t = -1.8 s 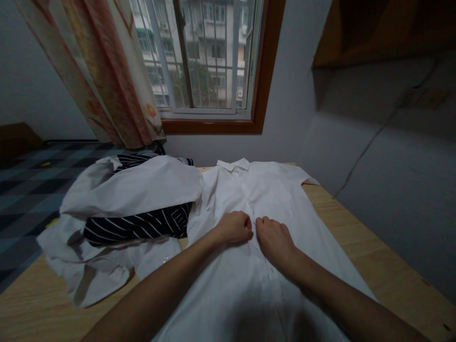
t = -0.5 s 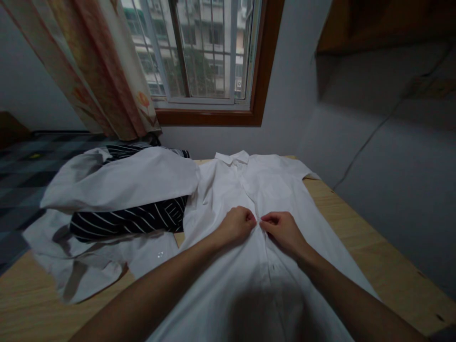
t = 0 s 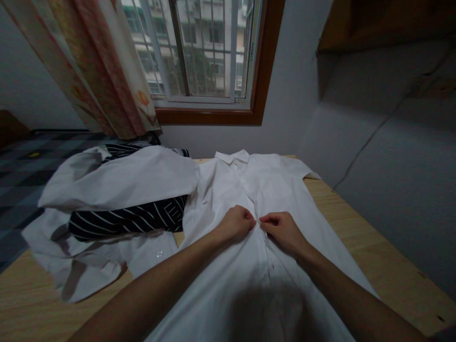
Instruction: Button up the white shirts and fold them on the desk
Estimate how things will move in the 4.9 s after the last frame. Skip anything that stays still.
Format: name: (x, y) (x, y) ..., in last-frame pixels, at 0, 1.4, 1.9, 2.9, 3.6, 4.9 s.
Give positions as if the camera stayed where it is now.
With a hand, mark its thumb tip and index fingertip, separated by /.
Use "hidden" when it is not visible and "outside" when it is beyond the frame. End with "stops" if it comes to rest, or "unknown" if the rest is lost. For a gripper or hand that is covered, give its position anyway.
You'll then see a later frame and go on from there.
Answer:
white button-up collared shirt: (259, 229) (257, 228) (258, 228) (257, 229) (262, 240) (263, 232)
left hand: (252, 224)/(253, 229) (252, 220)/(254, 226) (252, 217)/(252, 220) (244, 208)/(244, 204) (271, 300)/(250, 316) (275, 266)/(270, 265)
right hand: (260, 224)/(257, 224) (256, 222)/(259, 225) (259, 215)/(261, 221) (280, 288)/(272, 254) (394, 272)/(387, 261) (291, 265)/(283, 269)

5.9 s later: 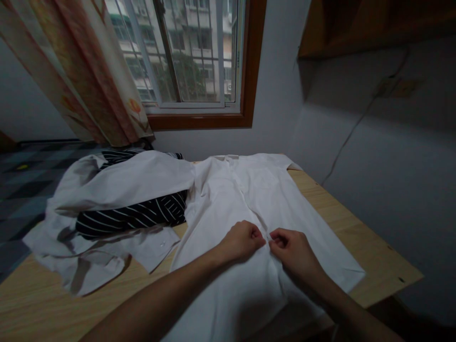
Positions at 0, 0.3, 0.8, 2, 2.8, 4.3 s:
left hand: (261, 242)/(260, 245) (261, 242)/(261, 245) (261, 239)/(260, 243) (259, 242)/(259, 251) (265, 313)/(256, 281) (262, 254)/(262, 223)
right hand: (272, 244)/(267, 243) (273, 245)/(267, 246) (271, 246)/(264, 246) (268, 244)/(268, 253) (289, 300)/(278, 284) (285, 236)/(277, 220)

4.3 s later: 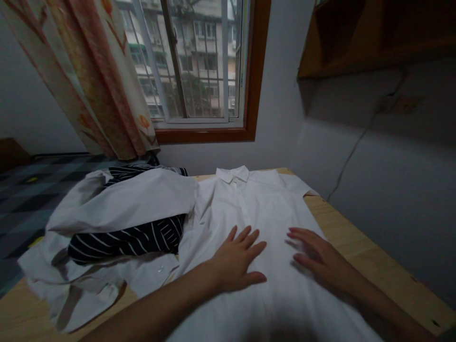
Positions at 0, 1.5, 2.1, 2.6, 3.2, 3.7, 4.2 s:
white button-up collared shirt: (258, 242) (235, 239) (252, 239) (246, 243) (247, 243) (248, 236) (246, 235)
left hand: (270, 285)/(269, 247) (205, 156)/(210, 134) (210, 204)/(212, 202) (158, 195)/(168, 187) (185, 180)/(172, 174) (173, 181)/(167, 178) (206, 206)/(203, 198)
right hand: (296, 263)/(286, 244) (284, 213)/(270, 202) (277, 218)/(274, 224) (279, 216)/(285, 197) (270, 249)/(275, 245) (284, 237)/(283, 232) (274, 237)/(273, 232)

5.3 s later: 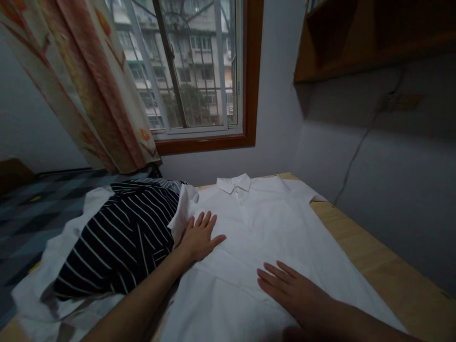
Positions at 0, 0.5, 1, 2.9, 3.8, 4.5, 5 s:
white button-up collared shirt: (255, 251) (260, 251) (257, 253) (271, 261) (254, 250) (259, 248) (261, 252)
left hand: (223, 235)/(216, 216) (264, 256)/(258, 231) (261, 253)/(255, 230) (265, 239)/(258, 231) unknown
right hand: outside/(257, 291) (311, 186)/(311, 191) (290, 199)/(286, 198) (320, 202)/(318, 199) (289, 172)/(285, 174) (287, 196)/(286, 189) (314, 202)/(312, 203)

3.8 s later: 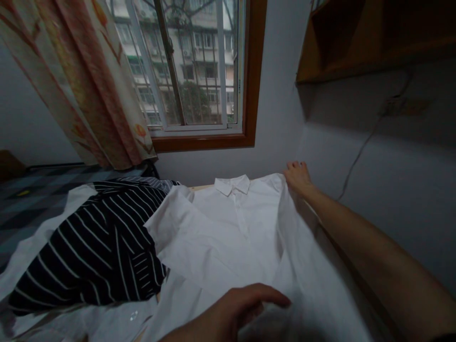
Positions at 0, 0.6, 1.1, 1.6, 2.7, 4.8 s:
white button-up collared shirt: (246, 258) (249, 258) (252, 262) (272, 257) (262, 259) (273, 291)
right hand: (286, 176)/(283, 177) (284, 201)/(283, 193) (312, 208)/(310, 209) (321, 207)/(316, 205) (290, 233)/(290, 213) outside

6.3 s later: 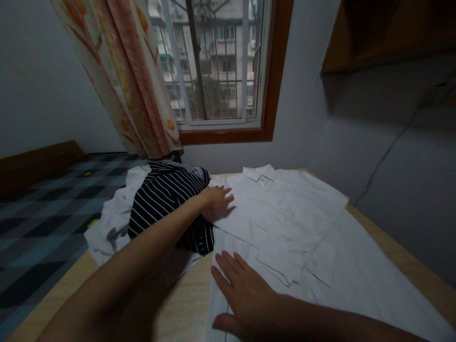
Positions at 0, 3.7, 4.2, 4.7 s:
white button-up collared shirt: (289, 252) (278, 227) (276, 228) (272, 224)
left hand: (232, 206)/(232, 197) (258, 228)/(255, 207) (246, 181)/(240, 177) (246, 182)/(236, 176)
right hand: (210, 338)/(208, 275) (264, 189)/(260, 182) (254, 185)/(250, 184) (252, 179)/(245, 175)

